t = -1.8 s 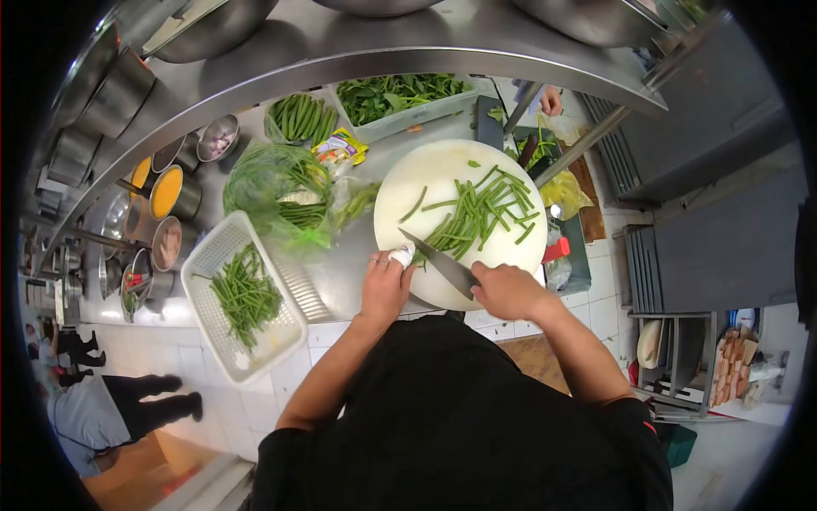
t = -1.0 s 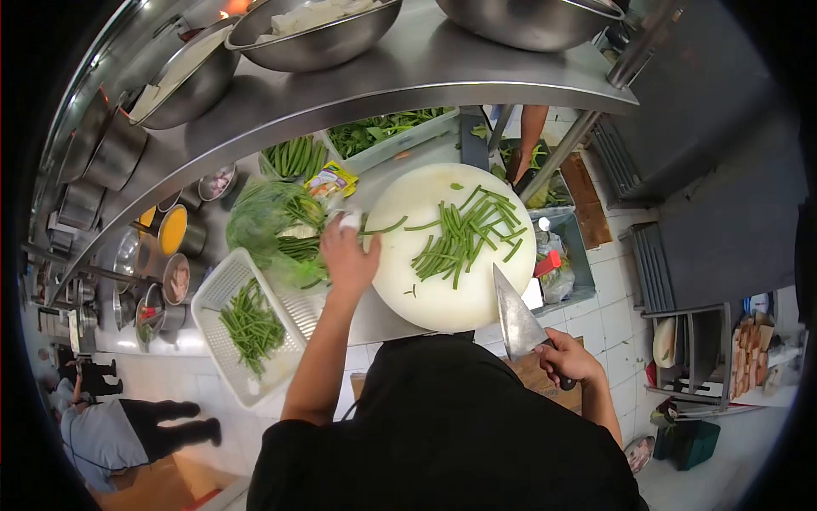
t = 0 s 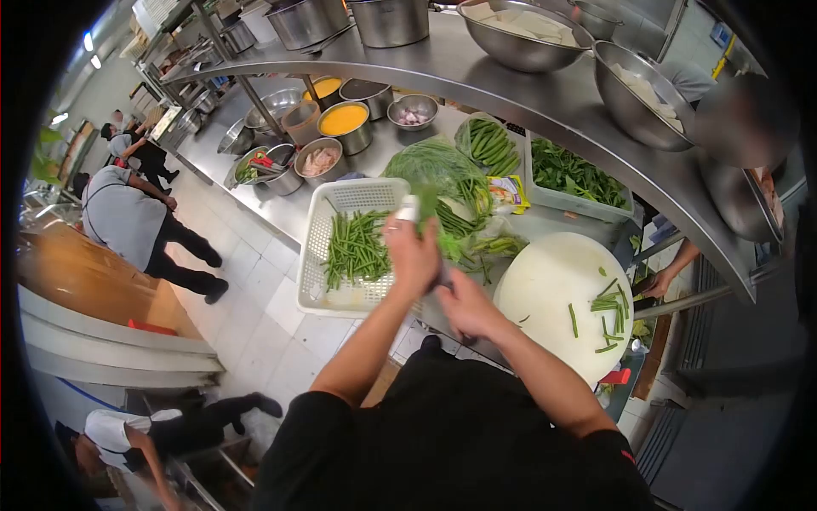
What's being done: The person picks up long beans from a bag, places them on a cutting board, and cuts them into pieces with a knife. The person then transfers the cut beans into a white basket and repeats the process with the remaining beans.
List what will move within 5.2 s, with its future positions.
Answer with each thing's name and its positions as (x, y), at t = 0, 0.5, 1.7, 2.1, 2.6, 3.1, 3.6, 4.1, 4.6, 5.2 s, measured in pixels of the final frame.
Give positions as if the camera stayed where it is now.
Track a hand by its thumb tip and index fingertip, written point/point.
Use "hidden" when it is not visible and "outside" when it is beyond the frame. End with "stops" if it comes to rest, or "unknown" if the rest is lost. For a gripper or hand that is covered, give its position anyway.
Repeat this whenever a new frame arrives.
large kitchen knife with dark handle: (443, 275) (575, 363) (564, 335) (409, 279) (600, 380) (588, 377) (597, 310) (597, 313) (598, 315) (585, 303)
small pile of cut long bean pieces: (608, 312) (608, 312) (563, 279) (381, 229) hidden hidden hidden hidden hidden hidden
few long bean strands: (483, 266) (483, 266) (483, 266) (483, 266) (483, 266) (483, 266) (472, 264) (485, 261) (494, 248) (545, 300)
left hand: (432, 217)/(413, 207) (520, 295)/(517, 258) (574, 304)/(578, 287) (392, 238)/(384, 222) (596, 279)/(601, 262) (459, 238)/(456, 229) (464, 271)/(470, 257) (489, 270)/(481, 255) (500, 262)/(493, 251) (537, 312)/(544, 276)
right hand: (438, 287)/(443, 288) (580, 382)/(575, 379) (555, 335)/(554, 335) (415, 292)/(422, 294) (594, 393)/(593, 394) (585, 394)/(583, 397) (582, 340)/(601, 316) (581, 342)/(602, 319) (584, 342)/(600, 321) (590, 328)/(594, 319)

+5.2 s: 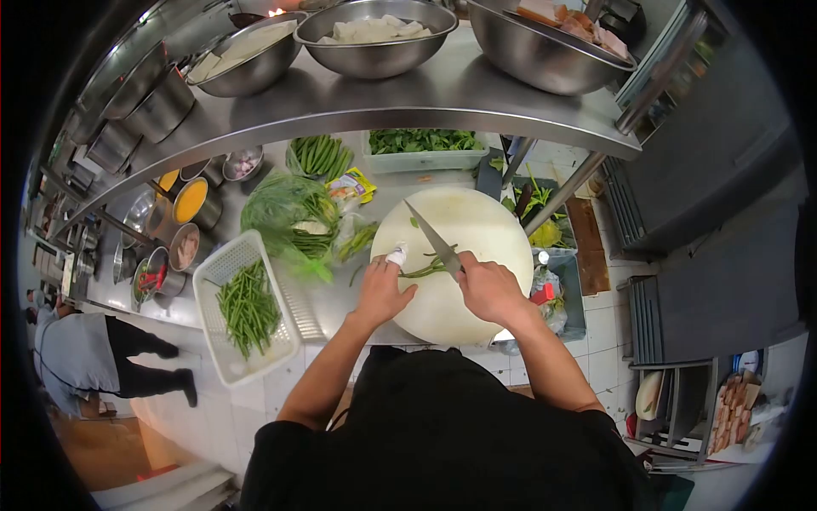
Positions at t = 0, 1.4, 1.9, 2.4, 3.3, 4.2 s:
large kitchen knife with dark handle: (446, 253) (310, 303) (442, 242) (465, 258) (479, 253) (516, 231)
few long bean strands: (417, 268) (279, 281) hidden hidden hidden hidden
bunch of long beans: (310, 241) (310, 241) (305, 227) (321, 219) (400, 177) (429, 254)
left hand: (413, 283)/(401, 248) (279, 281)/(266, 262) (293, 244)/(294, 229) (306, 239)/(307, 220) (448, 174)/(439, 157) (450, 267)/(451, 243)
right hand: (462, 273)/(466, 262) (317, 317)/(322, 316) (449, 275)/(449, 249) (466, 294)/(472, 267) (483, 289)/(493, 265) (526, 255)/(528, 239)

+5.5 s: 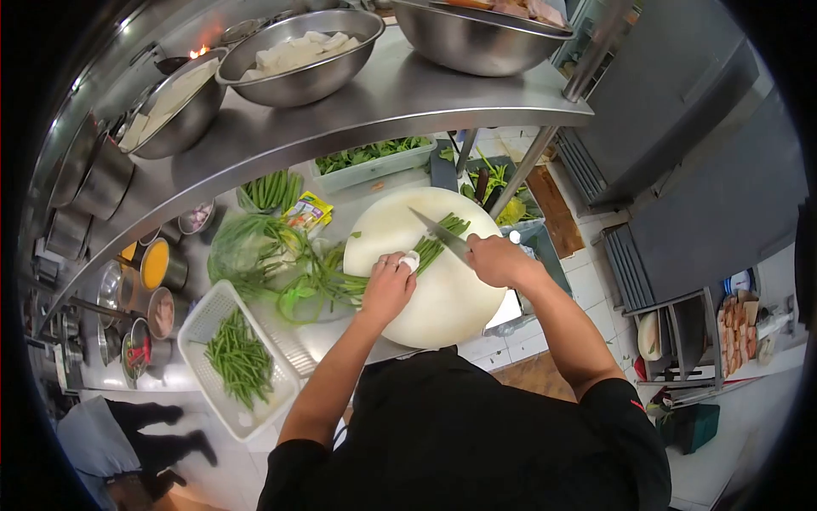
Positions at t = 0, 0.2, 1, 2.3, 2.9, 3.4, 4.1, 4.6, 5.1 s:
large kitchen knife with dark handle: (454, 244) (434, 256) (411, 273) (475, 262) (301, 320) (354, 300) (511, 279) (456, 249) (468, 249)
bunch of long beans: (398, 266) (397, 268) (389, 278) (455, 224) (259, 302) hidden hidden hidden hidden
handful of long bean lengths: hidden hidden hidden (356, 285) (356, 285) (328, 293) (407, 242) (416, 258) (411, 268)
left hand: (412, 274)/(411, 256) (407, 274)/(400, 254) (377, 294)/(365, 267) (471, 213)/(445, 206) (254, 285)/(237, 286) (312, 318)/(290, 284) (431, 246)/(432, 227) (432, 283)/(400, 238) (401, 298)/(393, 289)
right hand: (472, 256)/(476, 252) (462, 268)/(465, 260) (437, 288)/(442, 281) (474, 264)/(475, 270) (302, 331)/(309, 329) (372, 312)/(376, 314) (517, 306)/(518, 305) (481, 265)/(481, 259) (485, 261)/(490, 256)

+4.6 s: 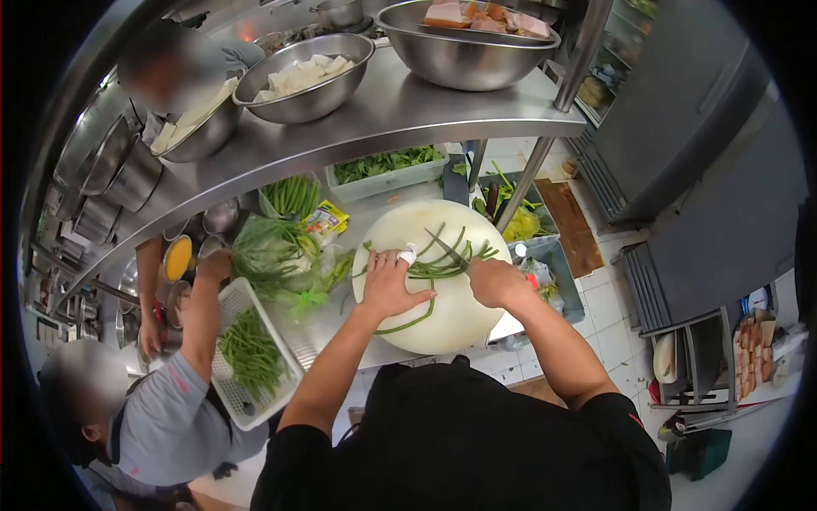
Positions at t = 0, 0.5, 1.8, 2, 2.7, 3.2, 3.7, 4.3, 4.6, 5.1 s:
large kitchen knife with dark handle: (457, 259) (468, 259) (490, 284) (496, 294) (443, 272) (418, 287) (401, 297) (486, 237) (445, 257) (477, 301)
handful of long bean lengths: (421, 267) (414, 276) (422, 263) (421, 260) (419, 276) (411, 282) (410, 285) (420, 271) (423, 276) (426, 283)
left hand: (433, 291)/(406, 247) (402, 303)/(395, 294) (418, 290)/(434, 272) (430, 292)/(434, 268) (409, 295)/(396, 273) (388, 311)/(372, 284) (369, 315)/(357, 295) (398, 311)/(365, 274) (426, 306)/(383, 251) (447, 299)/(413, 255)
right hand: (481, 276)/(482, 270) (483, 271)/(490, 267) (505, 299)/(512, 299) (511, 309)/(520, 310) (461, 290)/(470, 281) (439, 305)/(447, 297) (424, 315)/(429, 306) (491, 258)/(497, 256) (461, 276)/(463, 272) (484, 315)/(481, 318)

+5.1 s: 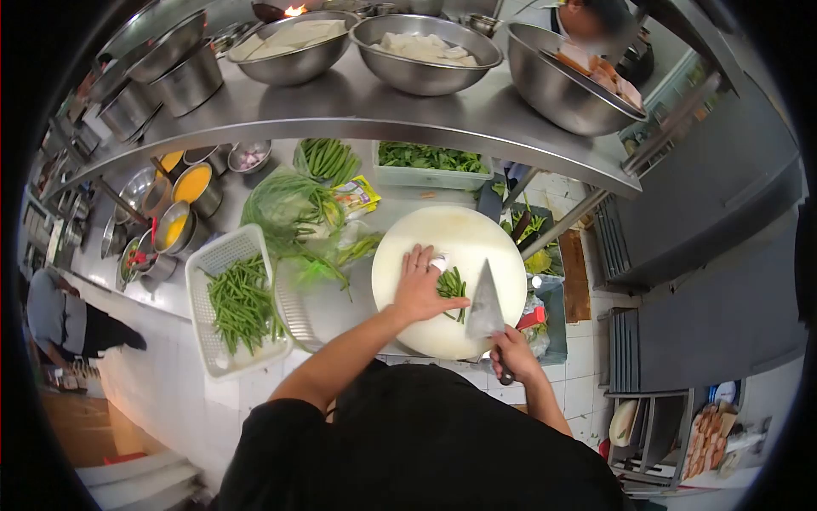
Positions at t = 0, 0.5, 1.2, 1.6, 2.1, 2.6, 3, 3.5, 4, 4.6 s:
large kitchen knife with dark handle: (488, 317) (328, 285) (447, 254) (461, 271) (468, 284) stops
handful of long bean lengths: (451, 286) (305, 257) hidden hidden hidden hidden hidden hidden hidden hidden
left hand: (464, 307)/(442, 256) (314, 262)/(290, 248) (280, 310)/(290, 287) (300, 240)/(297, 227) (269, 193)/(262, 190) (251, 205)/(245, 198) (250, 209)/(243, 204) (243, 207)/(239, 204) (246, 216)/(244, 205) (232, 208)/(228, 205)
right hand: (493, 332)/(489, 334) (321, 292)/(325, 298) (453, 282)/(456, 263) (459, 306)/(471, 282) (336, 238)/(333, 222) (284, 198)/(292, 205) (277, 237)/(272, 222) (282, 225)/(286, 221) (282, 216)/(283, 209) (305, 196)/(311, 197)

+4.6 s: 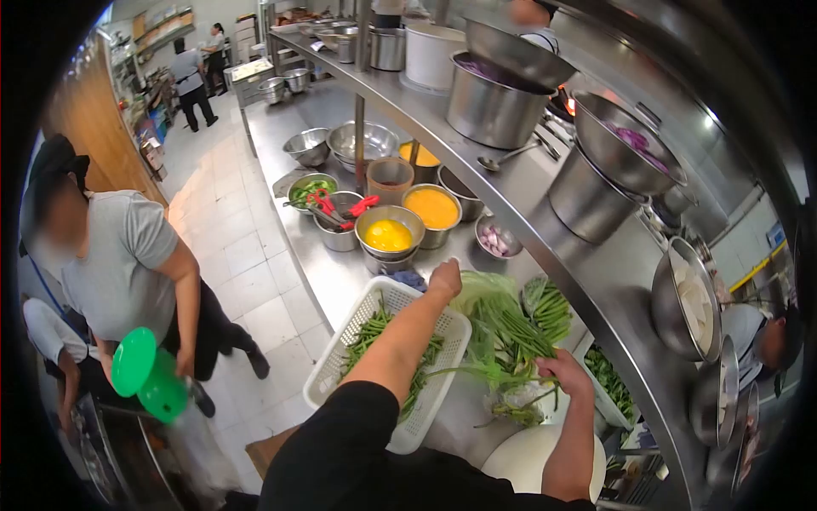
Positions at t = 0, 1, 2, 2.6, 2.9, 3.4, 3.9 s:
large kitchen knife with dark handle: (560, 502) (560, 502) (560, 502) (560, 502) (560, 502) (560, 502) outside
large bunch of long beans: (518, 337) (567, 421) (565, 450) (541, 455) stops
left hand: (453, 274)/(451, 265) (574, 472)/(624, 450) (570, 495)/(573, 471) (538, 495)/(556, 482) (533, 502)/(565, 476) (534, 496)/(555, 475) (558, 502)/(576, 484)
right hand: (538, 357)/(539, 361) (585, 477)/(584, 470) (518, 492)/(524, 494) (590, 502)/(594, 490) (583, 495)/(578, 486) (566, 496)/(564, 482) outside

